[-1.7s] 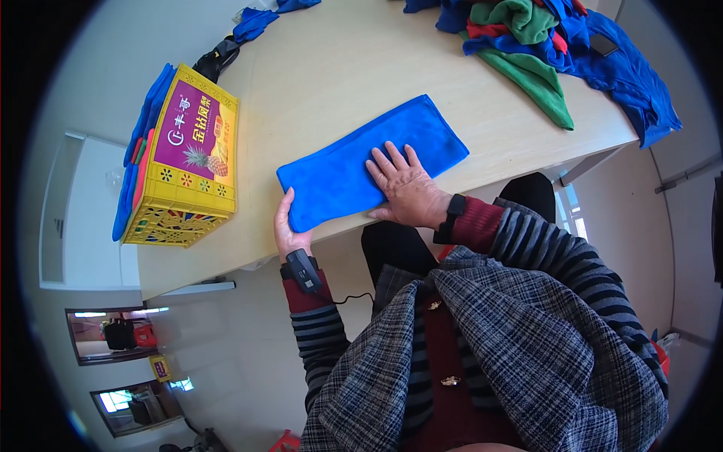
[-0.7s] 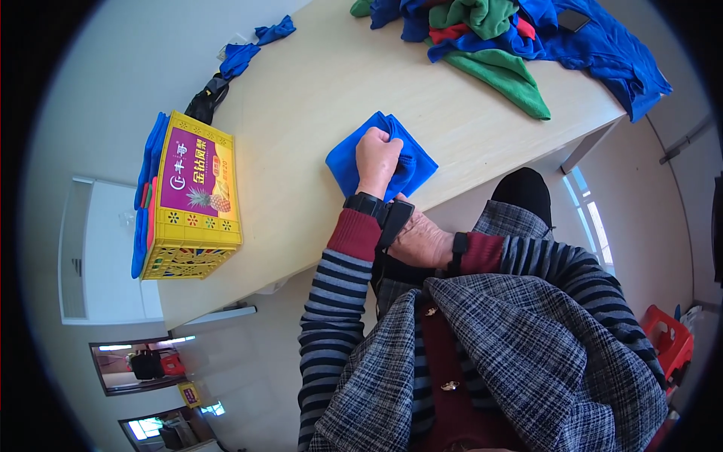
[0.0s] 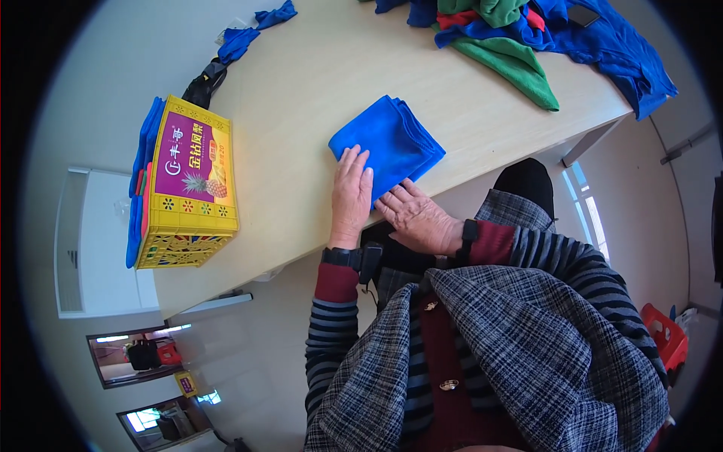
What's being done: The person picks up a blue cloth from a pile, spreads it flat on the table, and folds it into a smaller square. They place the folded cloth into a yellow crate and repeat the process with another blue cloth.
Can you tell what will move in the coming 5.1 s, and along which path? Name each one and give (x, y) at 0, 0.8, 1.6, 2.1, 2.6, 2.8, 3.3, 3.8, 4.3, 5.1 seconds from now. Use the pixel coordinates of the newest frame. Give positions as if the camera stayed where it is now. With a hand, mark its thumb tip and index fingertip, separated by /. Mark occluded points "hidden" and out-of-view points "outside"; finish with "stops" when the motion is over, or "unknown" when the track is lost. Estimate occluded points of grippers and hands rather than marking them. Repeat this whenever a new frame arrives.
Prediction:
left hand: (367, 169)/(362, 154) (388, 180)/(368, 153) (393, 195)/(367, 168) (385, 192)/(368, 169) (378, 186)/(371, 167) (379, 188)/(372, 167) (368, 196)/(362, 170) (375, 164)/(355, 142) (364, 156)/(344, 137) (399, 148)/(369, 129)
right hand: (392, 232)/(377, 202) (377, 152)/(375, 123) (357, 189)/(353, 159) (376, 163)/(373, 133) (377, 160)/(374, 132) unknown

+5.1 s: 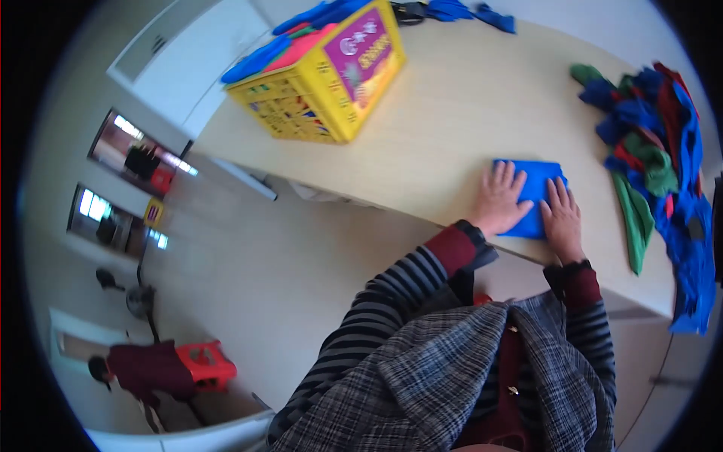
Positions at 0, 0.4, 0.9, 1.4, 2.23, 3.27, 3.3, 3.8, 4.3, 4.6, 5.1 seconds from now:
blue cloth: (530, 198) (526, 187) (527, 198) (469, 222) outside (286, 48) (295, 47) (288, 47) stops
left hand: (530, 204)/(520, 171) (531, 212)/(524, 182) (524, 220)/(520, 191) (450, 228)/(461, 226) (268, 4)/(276, 3) (307, 47)/(300, 39) (311, 47)/(303, 40) (418, 150)/(423, 131) (476, 225)/(483, 208) stops
right hand: (543, 204)/(552, 181) (534, 191)/(540, 167) (534, 196)/(547, 176) (478, 215)/(487, 187) (518, 230)/(524, 204) (516, 232)/(523, 207) (517, 232)/(525, 207) (527, 234)/(528, 221) (660, 203)/(658, 202) (676, 172)/(681, 170) (670, 185)/(674, 180)

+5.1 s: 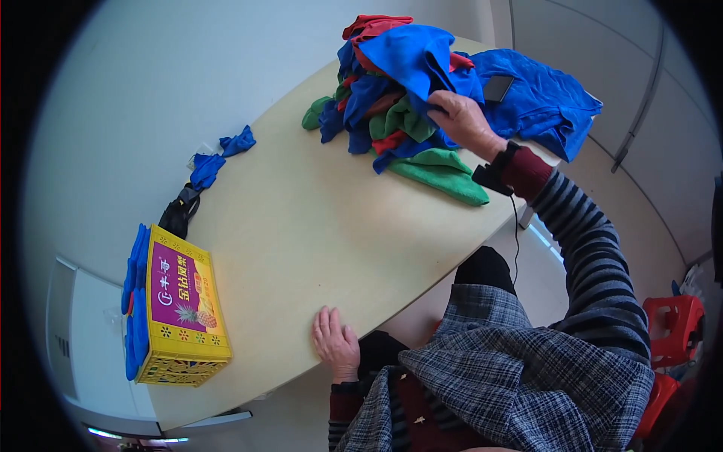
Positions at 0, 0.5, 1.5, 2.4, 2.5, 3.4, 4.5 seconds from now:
blue cloth: (413, 62) (419, 233) (339, 292) (333, 279) (333, 280) (310, 305) (314, 308)
left hand: (347, 326)/(335, 311) (375, 315)/(365, 304) (196, 338)/(202, 330) (257, 380)/(260, 377) (258, 381)/(261, 378) (310, 293)/(305, 293) (317, 312)/(309, 307)
right hand: (431, 115)/(430, 105) (362, 300)/(365, 298) (430, 104)/(422, 111) (457, 208)/(451, 208) (460, 210)/(455, 210) (322, 292)/(307, 286) (315, 292)/(304, 290)

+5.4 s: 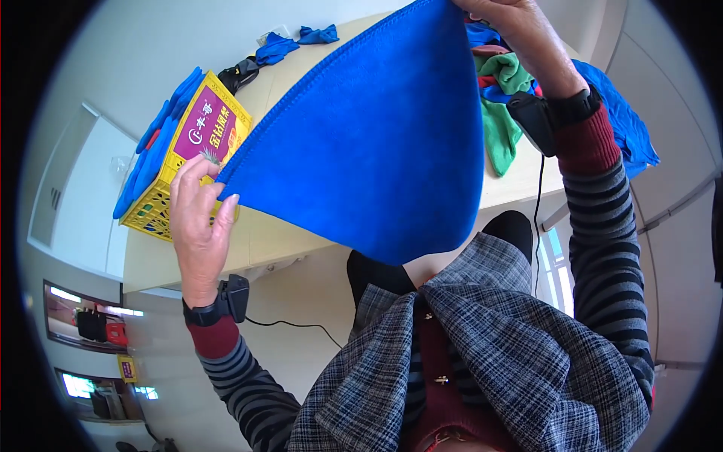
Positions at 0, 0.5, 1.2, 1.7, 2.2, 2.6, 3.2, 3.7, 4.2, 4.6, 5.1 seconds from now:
blue cloth: (373, 141) (358, 134) (401, 77) (391, 163) (378, 169) (379, 168) (376, 170) (382, 168) (380, 169) (374, 172) (374, 173)
left hand: (231, 194)/(219, 194) (207, 183)/(194, 178) (282, 61)/(274, 55) (322, 187)/(321, 182) (360, 250)/(358, 233) (320, 242)/(321, 231) (444, 191)/(442, 186) (436, 185)/(434, 186) (404, 200)/(402, 197) (302, 236)/(296, 243) (303, 230)/(299, 242)
right hand: outside (461, 17)/(447, 17) (511, 7)/outside (363, 231)/(357, 228) (456, 170)/(450, 160) (470, 177)/(466, 164) (465, 188)/(462, 182) (463, 189)/(459, 183) (462, 184)/(456, 175) (463, 185)/(461, 183) (453, 173)/(452, 171)

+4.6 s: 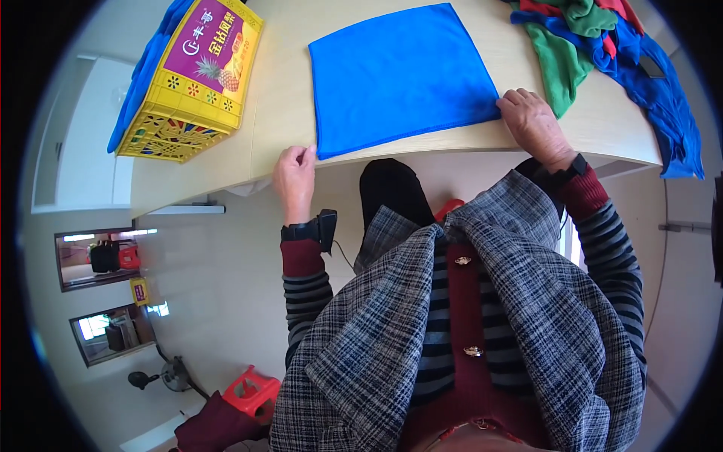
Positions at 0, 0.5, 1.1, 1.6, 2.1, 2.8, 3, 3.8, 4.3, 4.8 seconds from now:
left hand: (308, 147)/(302, 155) (310, 140)/(306, 154) (324, 144)/(317, 154) (315, 154)/(312, 160) (369, 123)/(360, 98) (423, 57)/(416, 33) (422, 33)/(410, 12) (394, 51)/(382, 32) (356, 72)/(345, 49) (341, 133)/(326, 111)
right hand: (508, 113)/(505, 110) (500, 97)/(499, 94) (499, 118)/(497, 115) (499, 119)/(498, 118) (449, 135)/(444, 111) (442, 163)/(434, 120) (443, 164)/(436, 120) (450, 165)/(440, 119) (446, 162)/(435, 117) (513, 71)/(511, 39)

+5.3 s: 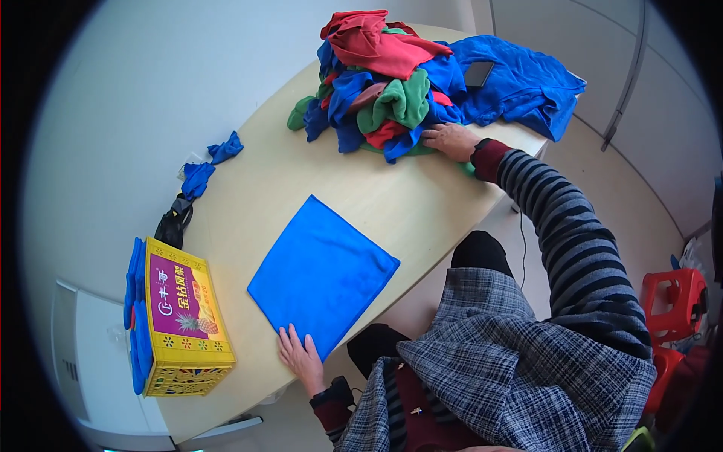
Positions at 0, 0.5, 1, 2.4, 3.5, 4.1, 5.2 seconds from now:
blue cloth: (322, 273) (322, 273) (322, 273) (318, 277) (338, 275) (340, 282) (358, 280)
green cloth: (435, 151) (439, 137) (462, 138) stops
left hand: (307, 338)/(289, 327) (312, 336)/(293, 327) (335, 332)/(308, 320) (296, 365)/(293, 359) (278, 322)/(272, 323) (300, 343)/(281, 336) (309, 337)/(290, 330)
right hand: (437, 149)/(423, 145) (462, 136)/(460, 134) (372, 322)/(338, 309) (387, 265)/(368, 253) (351, 226)/(354, 221) (383, 244)/(373, 233) (402, 237)/(395, 230)

